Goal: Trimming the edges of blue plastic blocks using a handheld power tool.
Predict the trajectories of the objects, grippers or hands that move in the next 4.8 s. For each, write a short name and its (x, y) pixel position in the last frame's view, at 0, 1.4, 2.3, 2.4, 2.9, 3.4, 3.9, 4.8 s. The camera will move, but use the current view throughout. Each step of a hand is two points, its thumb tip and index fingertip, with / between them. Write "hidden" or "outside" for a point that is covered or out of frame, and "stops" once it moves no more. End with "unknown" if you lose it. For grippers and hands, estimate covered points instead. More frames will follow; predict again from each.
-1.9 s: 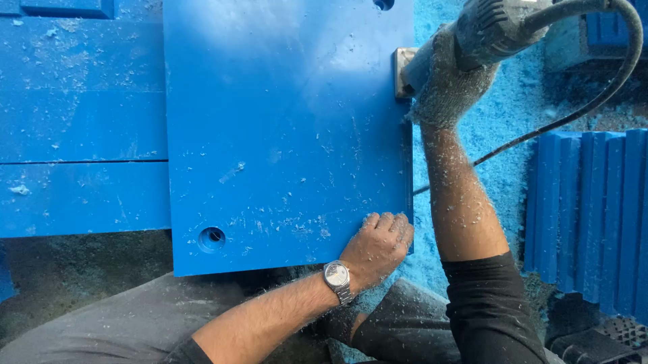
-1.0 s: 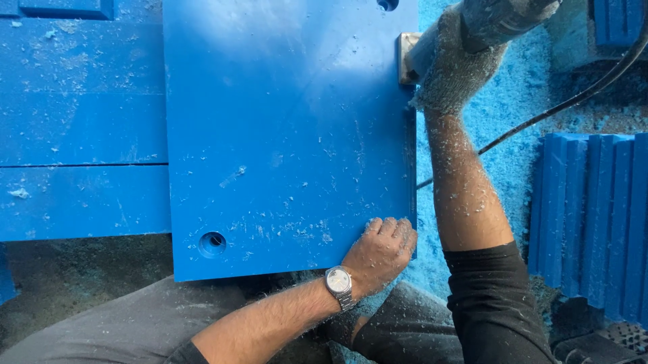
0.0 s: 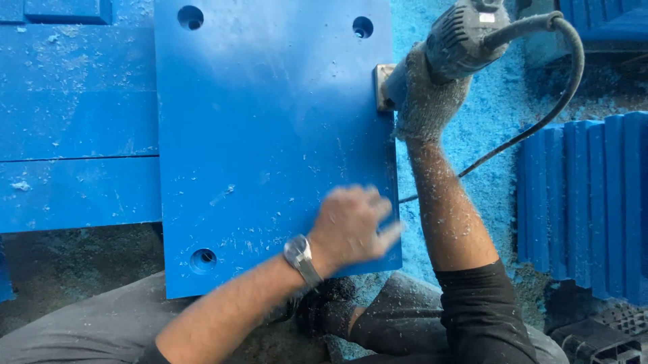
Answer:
grey corded handheld trim router: (440, 56) (449, 50) (453, 36) (453, 36) (452, 25) (454, 17) (454, 7) outside
blue plastic plate with four corner holes: (276, 136) (277, 150) (278, 152) (278, 153) (278, 154) (278, 155) stops
left hand: (400, 227)/(373, 221) (346, 28)/(341, 3) (349, 31)/(342, 5) (348, 32)/(342, 5) (350, 32)/(342, 6) (349, 36)/(342, 5) (351, 36)/(342, 6) (355, 38)/(344, 4)
right hand: (412, 58)/(442, 47) (416, 55)/(449, 45) (418, 41)/(454, 31) (418, 40)/(453, 31) (420, 30)/(457, 19) (421, 20)/(460, 10) (423, 8)/outside outside

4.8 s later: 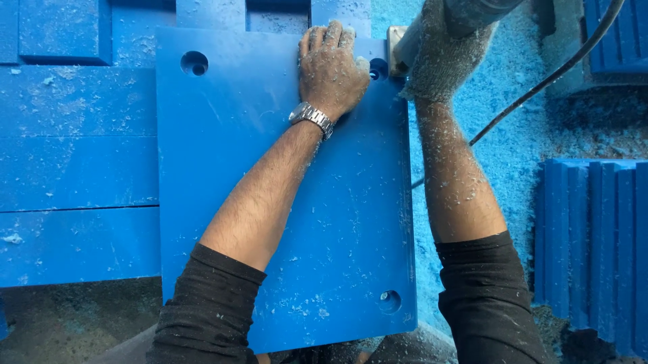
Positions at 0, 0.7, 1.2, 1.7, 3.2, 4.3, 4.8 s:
grey corded handheld trim router: (454, 20) (447, 19) (453, 24) (540, 202) (442, 187) (435, 191) (441, 187)
blue plastic plate with four corner holes: (285, 179) (287, 183) (291, 188) (273, 197) (248, 82) (246, 89) (247, 91)
left hand: (358, 62)/(347, 30) (359, 64)/(349, 34) (356, 71)/(350, 45) (396, 162)/(386, 124) (341, 196)/(363, 159) (377, 224)/(376, 173) (384, 222)/(379, 169)
right hand: (432, 15)/(466, 6) (437, 16)/(469, 10) (443, 6)/(472, 3) (535, 176)/(541, 156) (415, 183)/(457, 168) (404, 183)/(443, 167) (408, 187)/(444, 169)

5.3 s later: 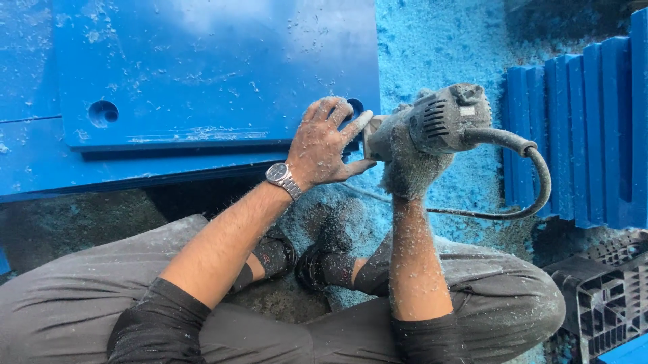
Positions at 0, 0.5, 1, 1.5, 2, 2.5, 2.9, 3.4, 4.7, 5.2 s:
grey corded handheld trim router: (429, 126) (429, 127) (432, 128) (437, 127) (437, 123) (438, 114) (436, 109) (434, 102) (436, 83) (436, 74)
left hand: (372, 163)/(367, 112) (371, 166)/(366, 113) (373, 166)/(367, 113) (360, 160)/(356, 121) (355, 154)/(355, 125) (355, 153)/(356, 126) (361, 156)/(357, 127) (363, 156)/(357, 127) (367, 158)/(358, 133) (367, 158)/(358, 134)
right hand: (395, 129)/(431, 108) (395, 130)/(432, 110) (401, 129)/(437, 110) (403, 128)/(439, 111) (403, 123)/(438, 105) (405, 116)/(439, 98) (405, 111)/(439, 93) (404, 106)/(434, 89) (405, 85)/(437, 73) (406, 78)/(439, 64)

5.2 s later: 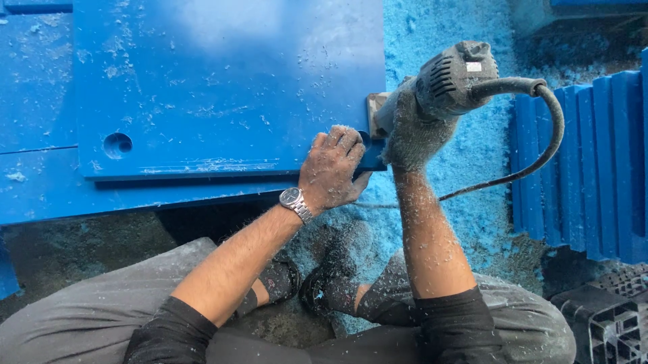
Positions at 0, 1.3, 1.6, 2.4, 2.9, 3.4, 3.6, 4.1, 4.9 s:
grey corded handheld trim router: (435, 91) (423, 110) (424, 110) (429, 101) (429, 93) (431, 88) (431, 85) (430, 78) (430, 63)
blue plastic plate with four corner holes: (231, 58) (220, 83) (222, 85) (228, 89) (229, 89) (232, 91) stops
left hand: (368, 173)/(359, 150) (373, 191)/(360, 166) (375, 195)/(363, 169) (382, 200)/(367, 172) (382, 201)/(368, 172) (383, 202)/(369, 170) stops
right hand: (405, 95)/(438, 81) (395, 117)/(423, 106) (395, 113)/(419, 103) (399, 105)/(425, 95) (402, 98)/(431, 88) (403, 92)/(431, 80) (403, 89)/(434, 79) (400, 83)/(430, 73) (401, 68)/(432, 58)

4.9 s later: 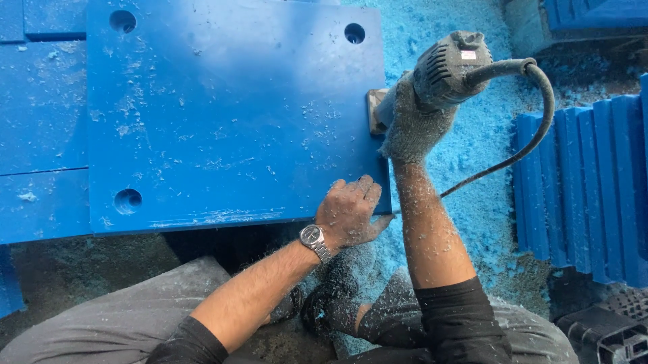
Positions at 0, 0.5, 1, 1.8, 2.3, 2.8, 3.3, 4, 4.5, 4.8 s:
grey corded handheld trim router: (431, 82) (435, 71) (436, 62) (437, 46) (438, 40) (437, 36) (438, 28) (441, 17) (445, 17) (447, 62)
left hand: (391, 219)/(373, 189) (391, 221)/(373, 193) (391, 222)/(376, 192) (394, 222)/(378, 193) (394, 223)/(377, 195) (395, 224)/(379, 196) stops
right hand: (403, 87)/(433, 77) (406, 77)/(435, 68) (405, 68)/(437, 60) (409, 56)/(437, 49) (408, 47)/(439, 40) (407, 42)/(438, 32) (408, 34)/(439, 24) (410, 24)/(440, 15) (411, 25)/(447, 13) (416, 69)/(449, 57)

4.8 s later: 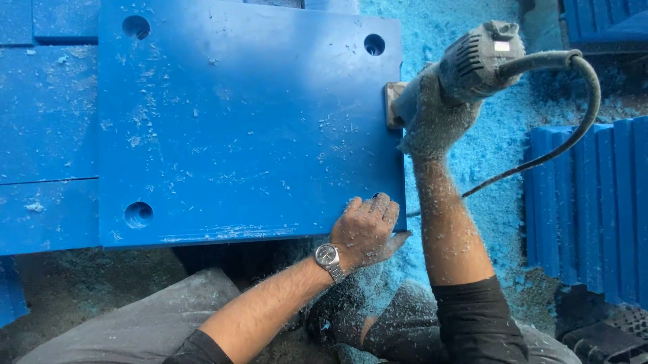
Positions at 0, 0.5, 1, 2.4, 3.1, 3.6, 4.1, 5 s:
grey corded handheld trim router: (458, 75) (450, 35) (451, 22) (450, 4) outside outside outside (460, 27)
blue plastic plate with four corner holes: (252, 121) (251, 123) (251, 121) (248, 125) (250, 127) (250, 131) (255, 130) (262, 140)
left hand: (406, 239)/(387, 211) (413, 235)/(384, 210) (415, 237)/(386, 212) (411, 240)/(387, 217) (412, 242)/(389, 221) (413, 246)/(390, 225) (417, 245)/(393, 228) (423, 247)/(397, 225)
right hand: (427, 82)/(460, 70) (420, 40)/(452, 30) (422, 27)/(452, 18) (425, 3)/outside outside outside outside (431, 29)/(464, 18)

